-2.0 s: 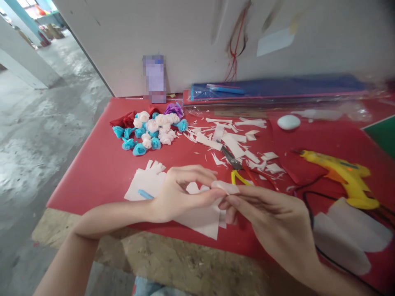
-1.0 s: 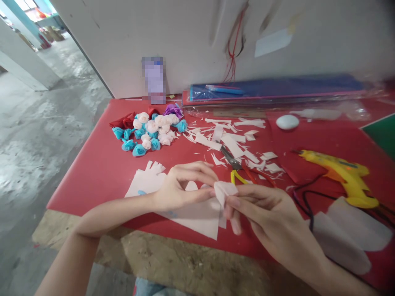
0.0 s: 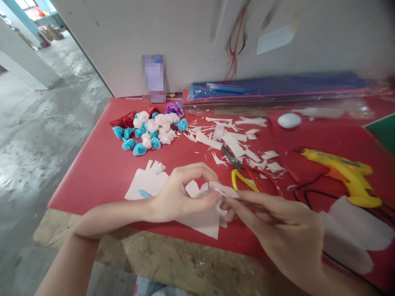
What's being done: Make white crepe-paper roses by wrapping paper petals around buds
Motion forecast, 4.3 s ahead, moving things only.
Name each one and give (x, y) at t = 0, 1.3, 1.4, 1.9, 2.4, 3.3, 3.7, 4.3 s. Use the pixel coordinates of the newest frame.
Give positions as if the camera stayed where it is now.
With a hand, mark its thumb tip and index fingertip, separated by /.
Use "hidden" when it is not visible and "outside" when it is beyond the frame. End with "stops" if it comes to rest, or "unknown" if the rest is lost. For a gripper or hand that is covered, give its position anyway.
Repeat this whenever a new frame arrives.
left hand: (219, 194)/(218, 194) (222, 186)/(213, 193) (221, 186)/(212, 192) (216, 179)/(226, 191) (223, 200)/(228, 200) (221, 198)/(226, 193) (221, 199)/(226, 194) (219, 192)/(217, 191)
right hand: (228, 199)/(223, 199) (232, 193)/(218, 194) (233, 193)/(217, 194) (234, 196)/(230, 197) (225, 200)/(225, 206) (223, 202)/(224, 211) (223, 201)/(223, 211) (218, 194)/(217, 201)

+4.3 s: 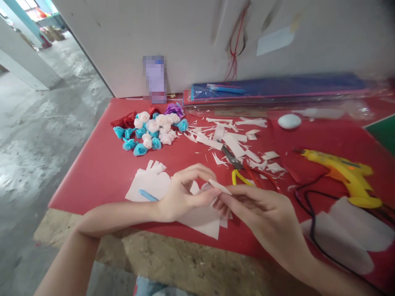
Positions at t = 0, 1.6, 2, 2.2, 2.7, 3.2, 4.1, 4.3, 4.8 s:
white crepe-paper bud piece: (220, 187) (215, 183) (216, 189) (218, 190) (228, 187) (228, 194) (225, 193) (225, 194) (226, 198)
left hand: (219, 192)/(218, 191) (218, 186)/(211, 189) (223, 193)/(218, 197) (223, 191)/(219, 195) (218, 191)/(223, 182) (221, 197)/(222, 198) (213, 192)/(222, 198) (212, 192)/(221, 198) (218, 195)/(224, 196)

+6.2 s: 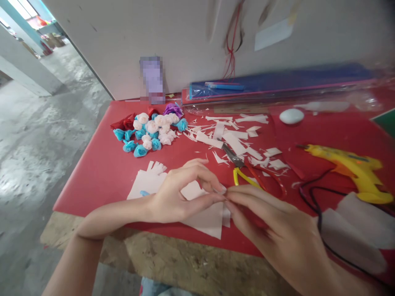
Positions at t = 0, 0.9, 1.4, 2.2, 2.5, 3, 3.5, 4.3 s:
white crepe-paper bud piece: (222, 192) (219, 192) (221, 194) (217, 195) (216, 194) (210, 184) (205, 189) (201, 212)
left hand: (224, 199)/(219, 194) (208, 175)/(222, 184) (227, 202)/(226, 199) (227, 204)/(219, 204) (222, 199)/(217, 201) (215, 185)/(212, 188) (194, 162)/(196, 164) (178, 179)/(179, 181)
right hand: (232, 197)/(219, 199) (239, 202)/(226, 197) (240, 200)/(226, 199) (226, 204)/(221, 219) (229, 196)/(217, 204) (228, 187)/(216, 190) (213, 189)/(208, 195) (207, 209)/(200, 217)

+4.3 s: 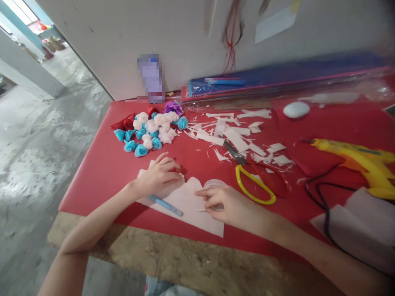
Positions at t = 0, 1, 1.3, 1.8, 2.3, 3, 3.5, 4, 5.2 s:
white crepe-paper bud piece: (203, 210) (203, 209) (203, 210) (204, 197) (246, 190) (240, 180) stops
white crepe-paper petal: (180, 178) (180, 179) (180, 179) (197, 183) (248, 186) (241, 179) (243, 180) (245, 180) (242, 182)
left hand: (179, 178)/(181, 179) (180, 180)/(181, 181) (178, 174)/(180, 176) (193, 176)/(192, 177) (223, 169)/(248, 172) (237, 183)/(252, 188) (238, 184)/(259, 187) (239, 185)/(264, 187) (238, 181)/(256, 186)
right hand: (209, 207)/(203, 216) (209, 207)/(203, 215) (209, 206)/(203, 215) (214, 198)/(204, 202) (249, 193)/(241, 196) (240, 185)/(241, 204) (239, 187)/(241, 185) (241, 189)/(241, 184) (236, 191)/(237, 194)

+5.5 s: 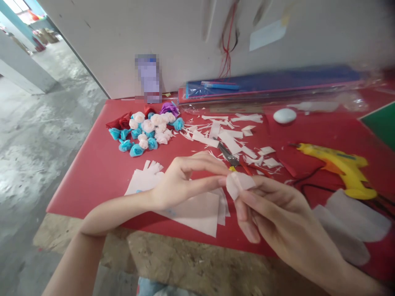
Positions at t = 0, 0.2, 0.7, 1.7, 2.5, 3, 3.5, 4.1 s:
white crepe-paper petal: (239, 184) (240, 187) (237, 192) (235, 194) (240, 203) (237, 200) stops
left hand: (232, 180)/(239, 183) (236, 191)/(237, 195) (233, 195)/(229, 197) (234, 194)/(222, 198) (225, 195)/(232, 199) (219, 194)/(224, 192) (221, 191)/(224, 196) (220, 191)/(221, 199)
right hand: (235, 191)/(242, 198) (234, 195)/(242, 209) (224, 209)/(230, 197) (229, 202)/(234, 214) (229, 204)/(231, 216) (227, 209)/(238, 219) (228, 208)/(237, 223) (232, 207)/(241, 220)

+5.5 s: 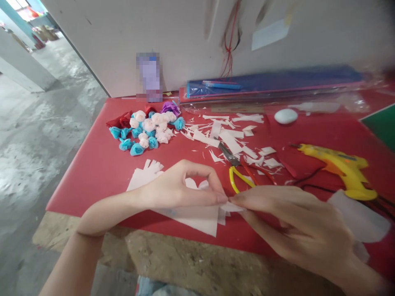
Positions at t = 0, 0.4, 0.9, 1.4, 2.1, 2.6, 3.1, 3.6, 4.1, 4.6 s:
white crepe-paper petal: (233, 206) (237, 201) (240, 196) (240, 196) (231, 208) (226, 214) (227, 208) (225, 213) (229, 207) (228, 206)
left hand: (224, 201)/(221, 205) (227, 193)/(227, 199) (229, 195)/(228, 202) (232, 199)/(229, 197) (236, 219)/(233, 214) (234, 226)/(228, 224) (225, 216)/(232, 215) (231, 222)/(226, 220) (234, 213)/(229, 213) (237, 214)/(228, 211)
right hand: (243, 203)/(234, 211) (244, 193)/(238, 203) (236, 198)/(238, 204) (233, 202)/(234, 207) (224, 219)/(236, 227) (231, 231)/(240, 241) (232, 219)/(241, 231) (230, 223)/(227, 229) (234, 216)/(225, 218) (248, 214)/(232, 218)

